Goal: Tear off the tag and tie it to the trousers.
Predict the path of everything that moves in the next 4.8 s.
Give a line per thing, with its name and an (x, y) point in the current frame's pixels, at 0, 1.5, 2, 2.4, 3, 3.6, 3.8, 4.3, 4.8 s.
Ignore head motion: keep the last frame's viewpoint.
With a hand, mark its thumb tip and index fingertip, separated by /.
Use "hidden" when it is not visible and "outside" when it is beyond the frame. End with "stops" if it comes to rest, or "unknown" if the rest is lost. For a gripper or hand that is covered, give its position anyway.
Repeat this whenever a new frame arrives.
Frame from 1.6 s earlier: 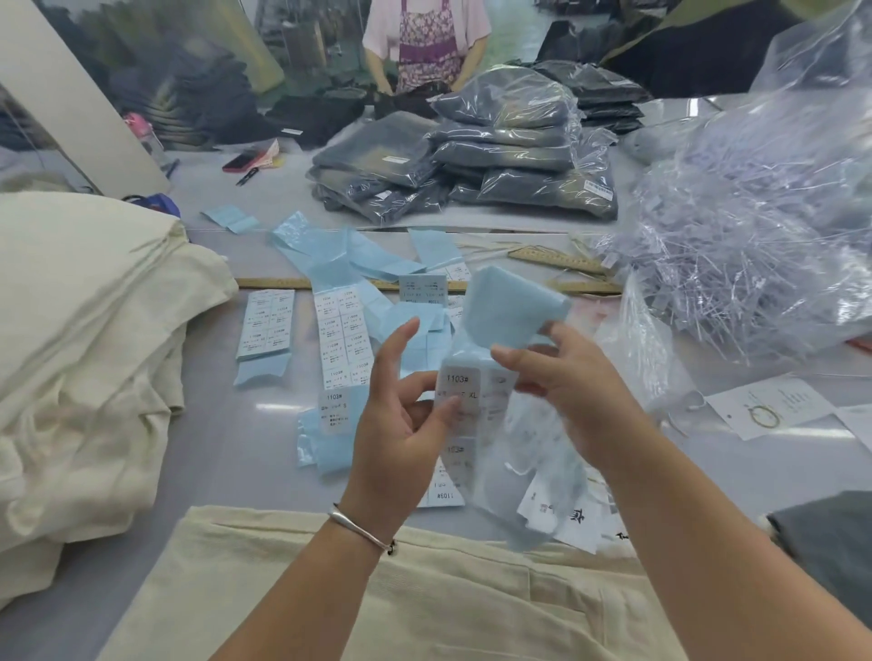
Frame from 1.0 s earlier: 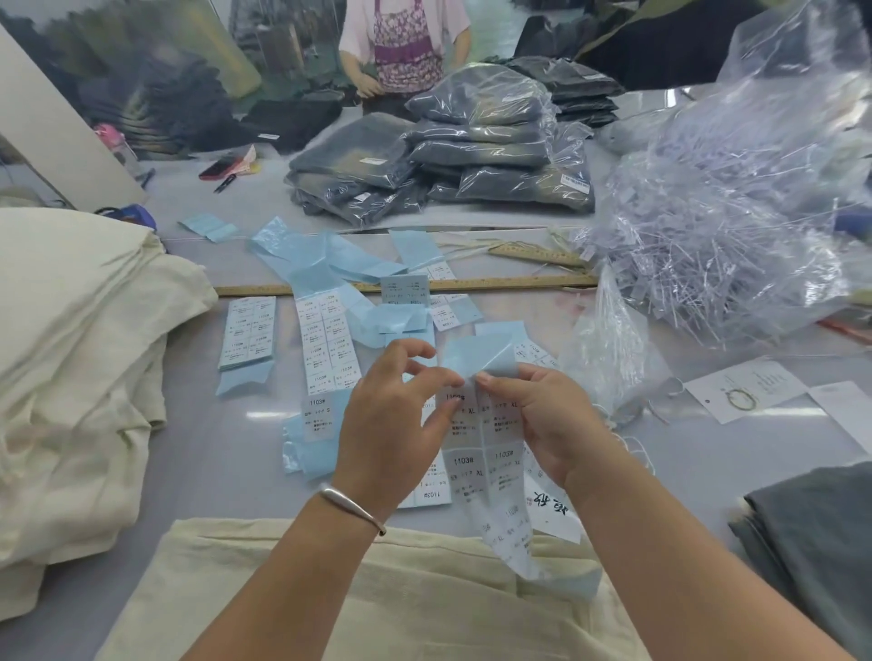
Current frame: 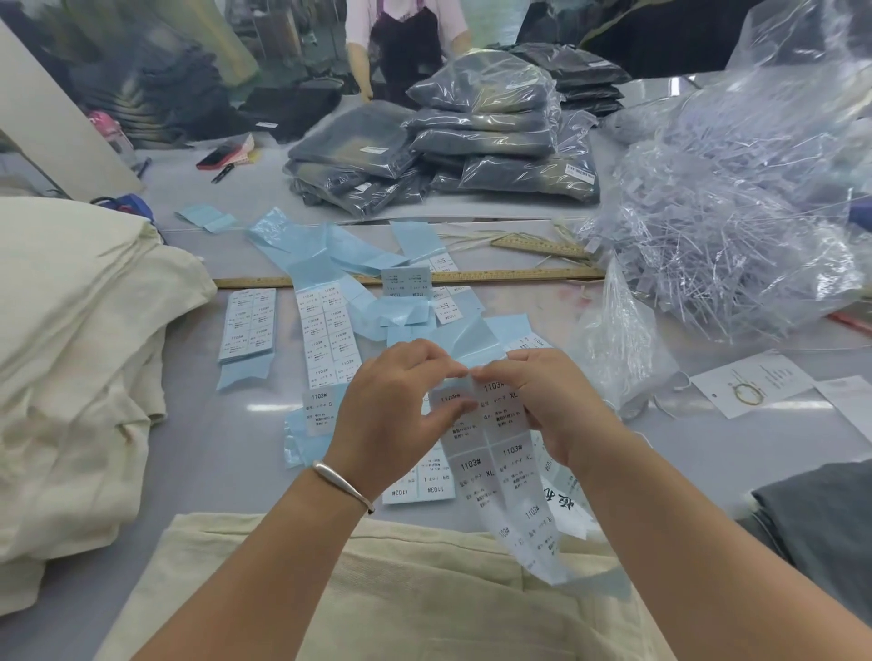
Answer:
blue-backed label strip: (490, 429) (455, 283) (458, 354) stops
white size sticker: (458, 416) (408, 462) (456, 502) (504, 539) (517, 576) outside outside outside outside
white hang tag: (565, 502) (565, 502) (565, 502) (565, 502) (563, 487) (593, 485) (657, 562) outside outside
left hand: (473, 398)/(462, 368) (391, 460)/(384, 464) (436, 493)/(436, 495) (458, 522)/(473, 534) (468, 541)/(480, 562) (485, 550)/(519, 581) (501, 580)/(497, 656) outside outside
right hand: (468, 373)/(475, 372) (496, 290)/(508, 290) (613, 475)/(597, 467) (556, 535)/(559, 497) (606, 540)/(599, 539) (637, 453)/(655, 475) (674, 544)/(673, 482) outside outside

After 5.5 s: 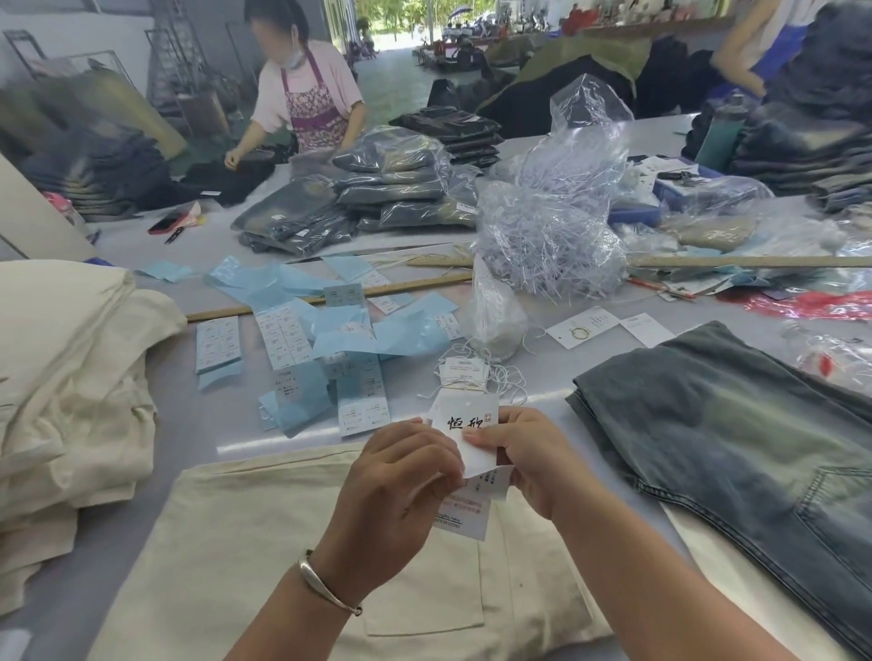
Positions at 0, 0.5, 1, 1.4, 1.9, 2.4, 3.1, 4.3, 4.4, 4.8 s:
white size sticker: (490, 482) (477, 503) (479, 489) (423, 559) (450, 533) (435, 537) (426, 541) (461, 541) (465, 543) (500, 480)
white hang tag: (465, 461) (472, 443) (495, 438) (491, 465) (490, 480) (485, 480) (482, 487) (534, 503) (544, 517) (558, 450)
left hand: (455, 458)/(452, 474) (461, 466)/(458, 480) (454, 472)/(448, 484) (470, 468)/(448, 502) (506, 467)/(462, 487) (495, 470)/(434, 485) (491, 468)/(433, 481) (528, 458)/(460, 467) (537, 462)/(468, 476) (518, 434)/(500, 448)
right hand: (459, 436)/(455, 427) (469, 432)/(468, 424) (511, 418)/(510, 415) (478, 426)/(493, 433) (469, 428)/(490, 438) (472, 428)/(482, 436) (469, 440)/(480, 445) (512, 488)/(546, 476) (526, 483)/(548, 476) (576, 418)/(541, 397)

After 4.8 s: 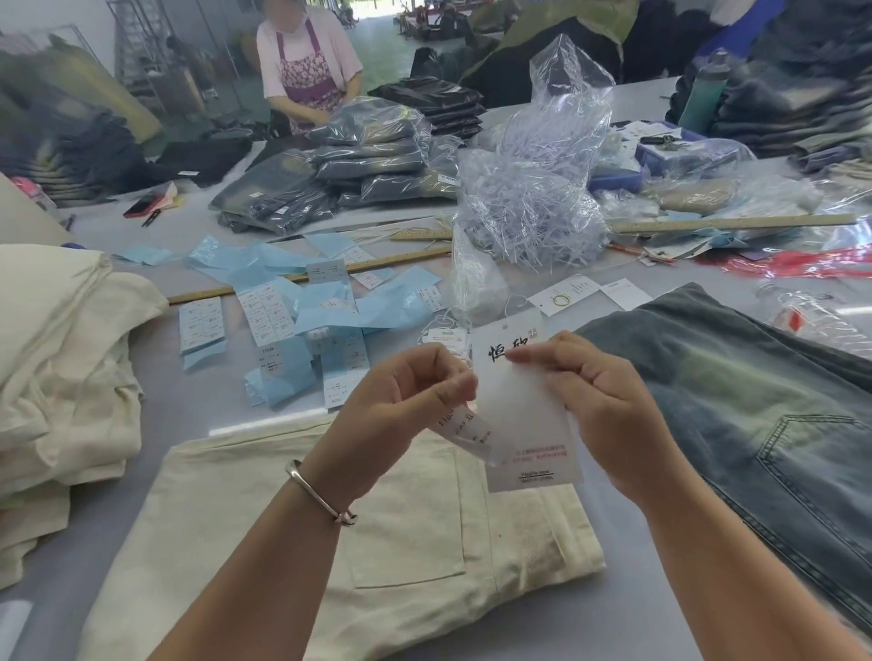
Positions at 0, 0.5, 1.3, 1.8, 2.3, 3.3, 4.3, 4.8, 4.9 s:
white size sticker: (463, 428) (487, 413) (483, 400) (487, 384) (502, 409) (384, 467) (385, 438) (356, 499) (348, 507)
white hang tag: (525, 402) (490, 421) (486, 408) (488, 380) (496, 409) (383, 465) (386, 435) (353, 496) (346, 505)
white tag string: hidden hidden hidden hidden hidden hidden (401, 323) (460, 477) (457, 483)
left hand: (479, 383)/(464, 398) (480, 440)/(478, 376) (520, 432)/(491, 365) (509, 399)/(465, 341) (485, 399)/(504, 400) (385, 428)/(383, 442) (368, 398)/(375, 397) (334, 470)/(344, 472) (327, 476)/(335, 480)
right hand: (540, 370)/(506, 351) (508, 467)/(465, 366) (499, 458)/(468, 351) (494, 442)/(501, 326) (492, 381)/(496, 350) (447, 408)/(439, 411) (402, 306)/(396, 308) (428, 458)/(430, 469) (454, 495)/(451, 499)

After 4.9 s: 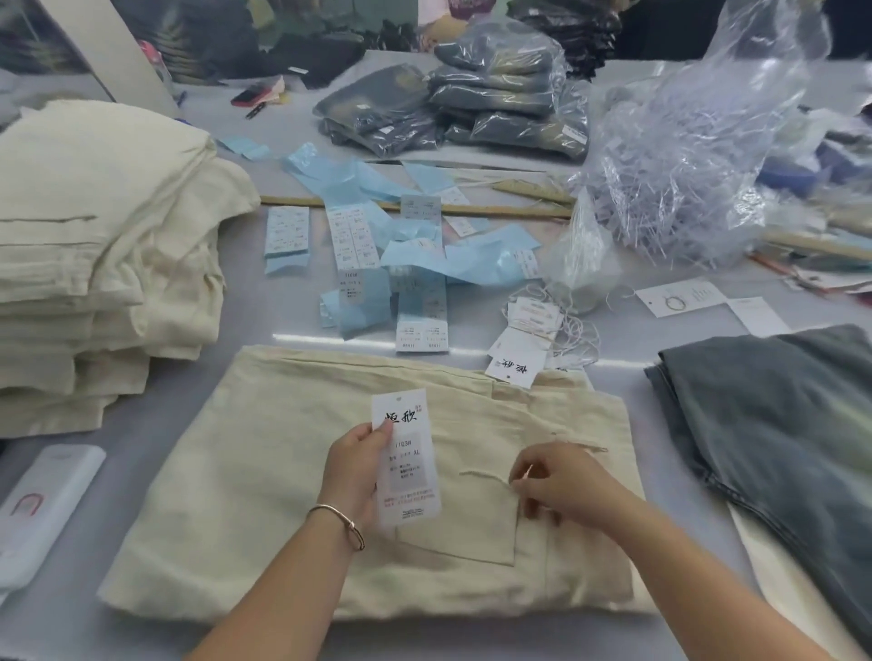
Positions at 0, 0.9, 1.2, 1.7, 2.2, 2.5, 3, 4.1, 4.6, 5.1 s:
white size sticker: (406, 461) (451, 557) (507, 577) (624, 586) hidden hidden hidden hidden hidden hidden
white hang tag: (405, 458) (447, 551) (501, 567) (601, 565) (685, 572) outside (702, 602) (700, 558) (660, 499) (710, 499)
white tag string: (526, 473) (443, 467) (501, 481) (593, 478) (665, 479) (682, 525) (655, 444) (576, 435) (595, 437) (620, 458)
left hand: (392, 423)/(400, 430) (448, 475)/(447, 488) (501, 480)/(520, 511) (586, 475)/(610, 471) (645, 477)/(660, 488) (660, 464)/(676, 471) (584, 450)/(585, 438) (561, 426)/(564, 423) (558, 394)/(564, 399) (598, 435)/(604, 426)
right hand: (519, 485)/(515, 488) (453, 466)/(453, 475) (507, 474)/(507, 488) (597, 479)/(599, 492) (732, 472)/(731, 446) (679, 484)/(679, 487) (651, 425)/(643, 438) (565, 425)/(561, 425) (625, 490)/(654, 452) (683, 500)/(671, 489)

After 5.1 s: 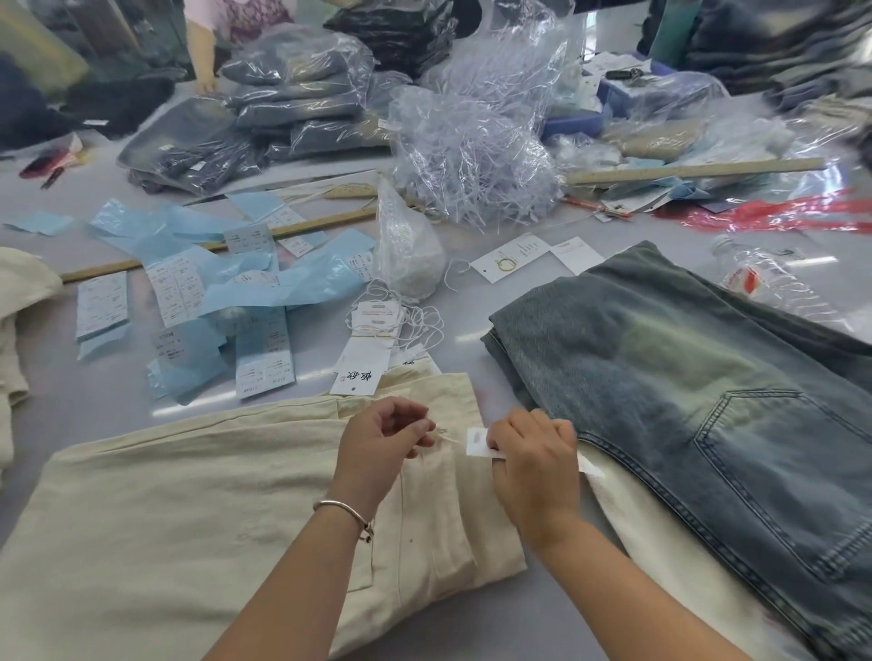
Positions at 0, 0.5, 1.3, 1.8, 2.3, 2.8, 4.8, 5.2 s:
white hang tag: (525, 450) (541, 474) (523, 457) (523, 457) (523, 457) (523, 457) hidden hidden
folded beige trousers: (252, 532) (252, 532) (252, 532) (252, 532) (252, 532) (252, 532) outside (808, 425)
left hand: (424, 423)/(424, 413) (440, 441)/(444, 436) (451, 437)/(453, 440) (452, 434)/(455, 437) (451, 453)/(445, 438) (176, 535)/(175, 527) outside (609, 369)/(608, 361)
right hand: (511, 457)/(497, 452) (467, 456)/(474, 458) (463, 440)/(458, 433) (463, 439)/(462, 431) (459, 454)/(456, 449) (389, 496)/(373, 494) unknown

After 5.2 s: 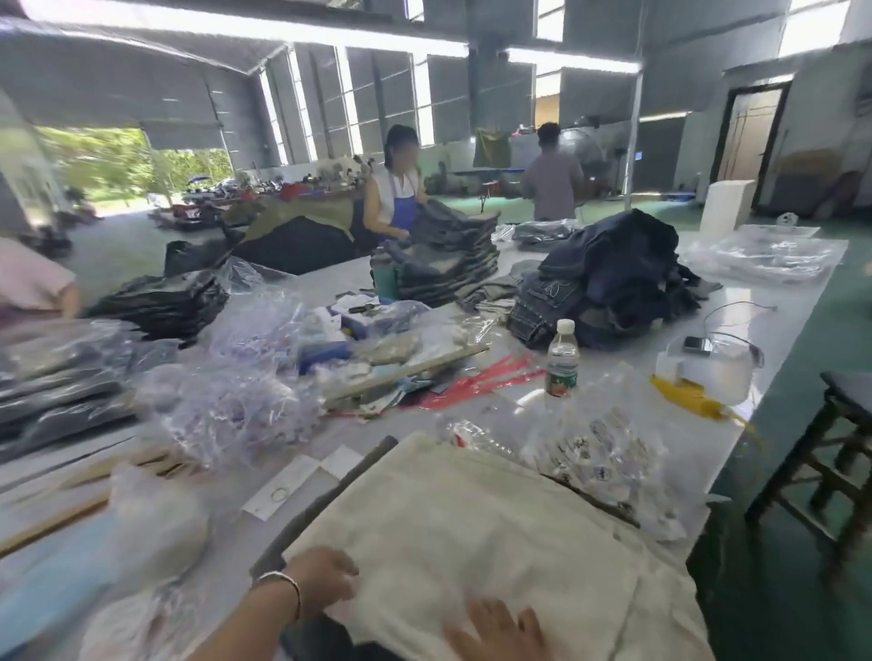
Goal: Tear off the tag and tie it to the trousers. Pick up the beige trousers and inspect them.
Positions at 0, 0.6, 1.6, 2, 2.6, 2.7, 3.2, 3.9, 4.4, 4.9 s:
folded beige trousers: (497, 559) (332, 571) stops
left hand: (352, 581)/(357, 568) outside unknown
right hand: (450, 648)/(446, 609) outside unknown

